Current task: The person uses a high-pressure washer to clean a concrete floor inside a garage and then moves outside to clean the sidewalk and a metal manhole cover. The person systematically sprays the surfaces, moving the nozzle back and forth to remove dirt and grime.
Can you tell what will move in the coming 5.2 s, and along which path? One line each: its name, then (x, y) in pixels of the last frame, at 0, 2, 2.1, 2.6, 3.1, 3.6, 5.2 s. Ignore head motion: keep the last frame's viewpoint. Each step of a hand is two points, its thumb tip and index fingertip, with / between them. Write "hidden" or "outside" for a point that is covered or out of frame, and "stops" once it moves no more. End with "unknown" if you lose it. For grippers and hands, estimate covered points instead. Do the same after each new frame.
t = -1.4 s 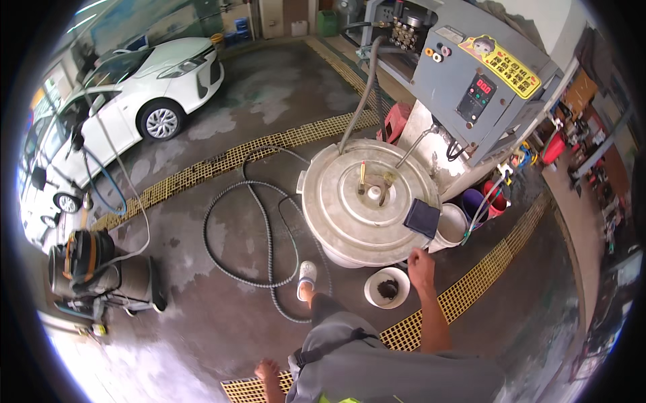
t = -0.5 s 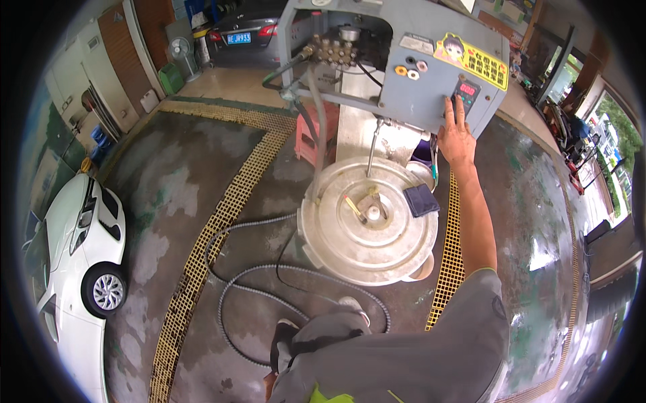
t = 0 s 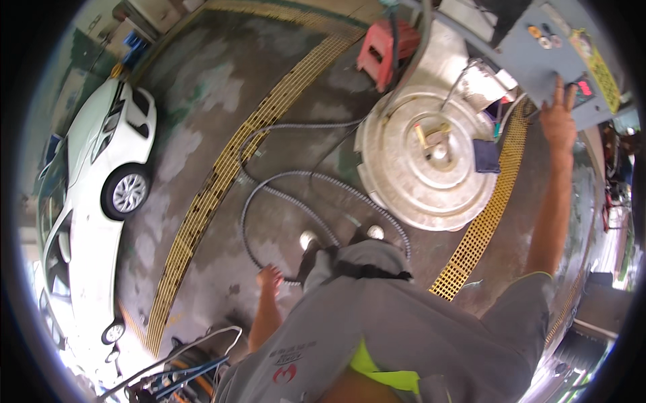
black pressure washer spray gun with red trigger: hidden outside outside outside outside outside (142, 69)
long black high-pressure hose: (278, 183) (278, 183) (278, 183) (278, 183) (391, 6) (305, 0) (159, 68)
left hand: (266, 266)/(268, 268) (247, 154)/(246, 156) (250, 120)/(250, 121) (277, 59)/(274, 61) (311, 14)/(309, 17) outside (184, 35)/(176, 54)
right hand: (547, 100)/(558, 75) (338, 135)/(338, 137) (348, 75)/(348, 78) (438, 22)/(450, 26) outside/(452, 0) outside (190, 44)/(199, 32)

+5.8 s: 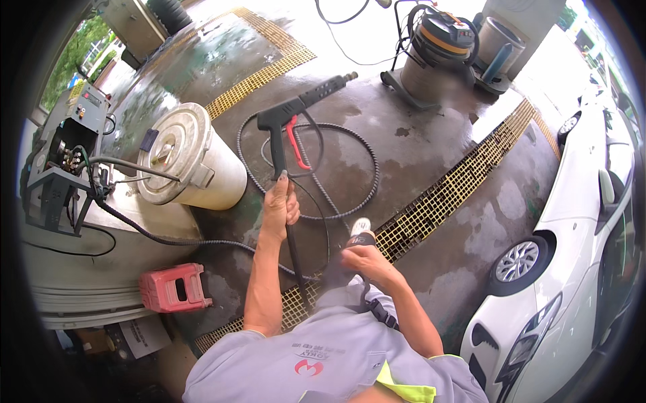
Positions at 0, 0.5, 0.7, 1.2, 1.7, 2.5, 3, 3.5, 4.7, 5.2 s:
black pressure washer spray gun with red trigger: (286, 114) (297, 158) (298, 120) (271, 41) outside (262, 1) outside (180, 13) (95, 95) (78, 124)
long black high-pressure hose: (318, 186) (288, 94) (264, 93) (245, 105) (295, 77) (214, 55) (192, 48) (165, 62) (118, 106) (101, 114)
left hand: (282, 178)/(293, 192) (312, 174)/(310, 186) (316, 131)/(312, 145) (303, 71)/(301, 79) (316, 144)/(320, 152) (229, 73)/(232, 77) (202, 72)/(204, 76) (164, 82)/(167, 85) (118, 101)/(122, 100) (98, 119)/(99, 119)
right hand: (345, 251)/(342, 256) (351, 128)/(355, 128) (305, 105)/(315, 100) (271, 45)/(271, 47) outside (268, 6)/(267, 7) (225, 2)/(224, 4) (193, 14)/(192, 15) (97, 108)/(98, 110) (89, 136)/(92, 136)

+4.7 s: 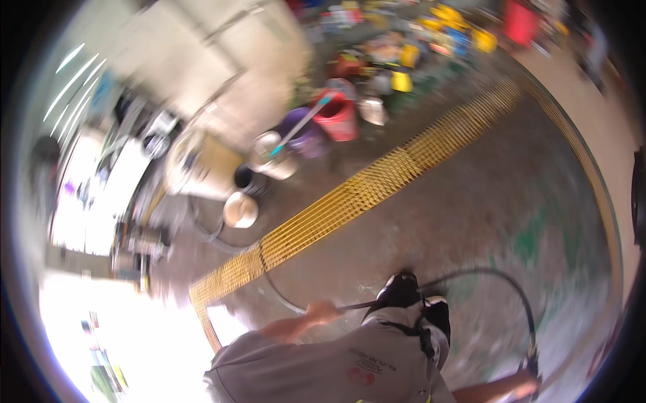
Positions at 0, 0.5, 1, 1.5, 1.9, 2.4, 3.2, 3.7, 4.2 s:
black pressure washer spray gun with red trigger: (529, 387) (598, 281) (619, 157) (602, 70) (620, 186) (634, 205) (610, 242) (595, 240) (589, 243)
long black high-pressure hose: (358, 305) (422, 292) (530, 207) (564, 222) (598, 230) hidden (613, 246) (580, 250) (572, 253)
left hand: (344, 312)/(333, 312) (483, 292)/(477, 293) (588, 196)/(583, 191) (611, 187)/(601, 190) unknown
right hand: (515, 339)/(512, 333) (536, 240)/(531, 245) (596, 163)/(595, 157) (600, 84)/(602, 76) (602, 162)/(605, 158) (613, 241)/(613, 244) (617, 237)/(615, 235) (600, 237)/(598, 231) (596, 241)/(592, 235)

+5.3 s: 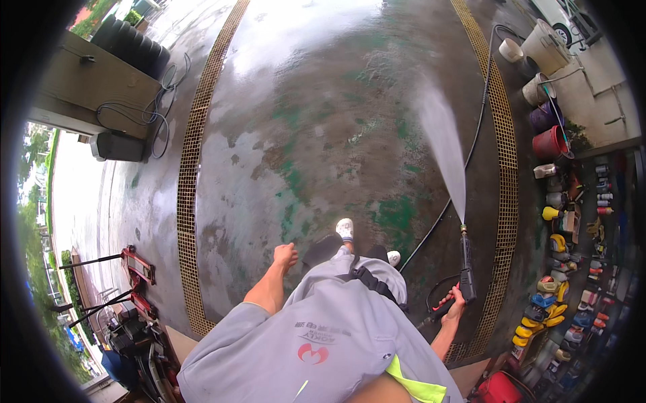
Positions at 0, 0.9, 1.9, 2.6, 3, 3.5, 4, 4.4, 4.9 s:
black pressure washer spray gun with red trigger: (466, 274) (440, 252) (412, 238) (413, 235) (375, 197) (445, 160) (293, 164) (311, 80) (259, 86)
long black high-pressure hose: (471, 151) (479, 174) (463, 149) (457, 150) (452, 129) (448, 104) (431, 99) (412, 67) (370, 26)
left hand: (295, 243)/(297, 247) (431, 185)/(444, 195) (394, 176)/(397, 182) (275, 248)/(276, 253) (289, 233)/(293, 239) (279, 234)/(282, 239) (280, 179)/(284, 184) (243, 214)/(247, 217) (240, 175)/(242, 179)
right hand: (455, 286)/(451, 292) (427, 278)/(427, 275) (409, 263)/(410, 264) (410, 259)/(411, 260) (379, 222)/(386, 227) (433, 182)/(434, 182) (306, 177)/(314, 171) (317, 94)/(324, 91) (271, 87)/(276, 86)

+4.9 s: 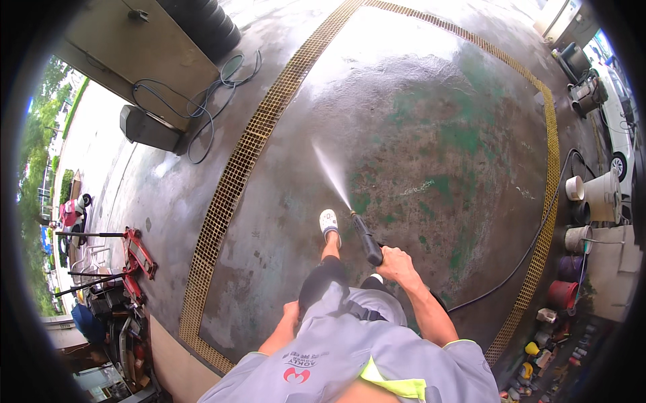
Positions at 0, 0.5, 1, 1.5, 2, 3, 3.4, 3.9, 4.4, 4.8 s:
black pressure washer spray gun with red trigger: (367, 242) (353, 154) (316, 115) (297, 109) (330, 109) (431, 167) (508, 255) (536, 213) (519, 150) (543, 138)
long black high-pressure hose: (515, 270) (482, 191) (443, 145) (443, 150) (435, 157) (481, 174) (474, 206) (516, 202) (547, 162) (550, 135)
left hand: (301, 295)/(303, 301) (284, 213)/(287, 217) (274, 195)/(277, 200) (271, 187)/(275, 191) (298, 130)/(302, 136) (288, 190)/(288, 195) (307, 172)/(306, 177) (388, 137)/(384, 142) (398, 139)/(397, 144) (425, 92)/(422, 97)
right hand: (383, 261)/(386, 254) (361, 175)/(369, 173) (328, 136)/(335, 134) (308, 127)/(316, 125) (333, 136)/(341, 136) (425, 192)/(426, 195) (493, 261)/(492, 263) (525, 220)/(525, 221) (517, 162)/(517, 163) (539, 144)/(539, 146)

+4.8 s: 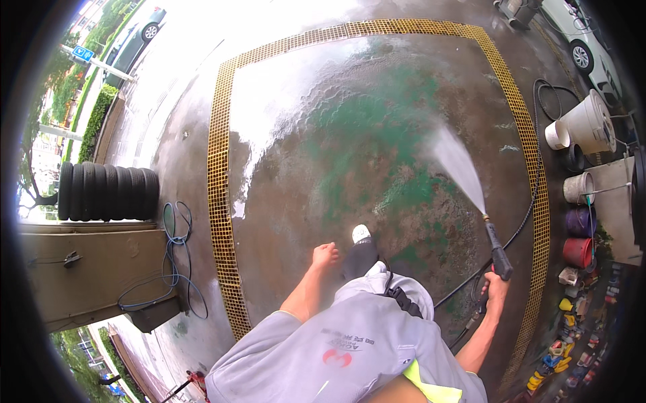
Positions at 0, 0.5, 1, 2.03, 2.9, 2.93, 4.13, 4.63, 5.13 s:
black pressure washer spray gun with red trigger: (498, 254) (536, 181) (512, 142) (386, 122) (384, 77) (376, 76) outside outside outside
long black high-pressure hose: (510, 242) (489, 260) (543, 193) (504, 186) (481, 147) (480, 142) (396, 14) outside (365, 15)
left hand: (334, 242)/(335, 245) (328, 219)/(329, 222) (362, 199)/(361, 203) (307, 216)/(310, 220) (284, 189)/(288, 194) (282, 186)/(286, 191) (317, 57)/(318, 63) outside (350, 13)/(346, 19)
right hand: (489, 274)/(491, 271) (527, 196)/(529, 198) (511, 160)/(511, 161) (398, 142)/(400, 142) (391, 93)/(394, 96) (384, 92)/(388, 95) outside/(395, 0) outside outside

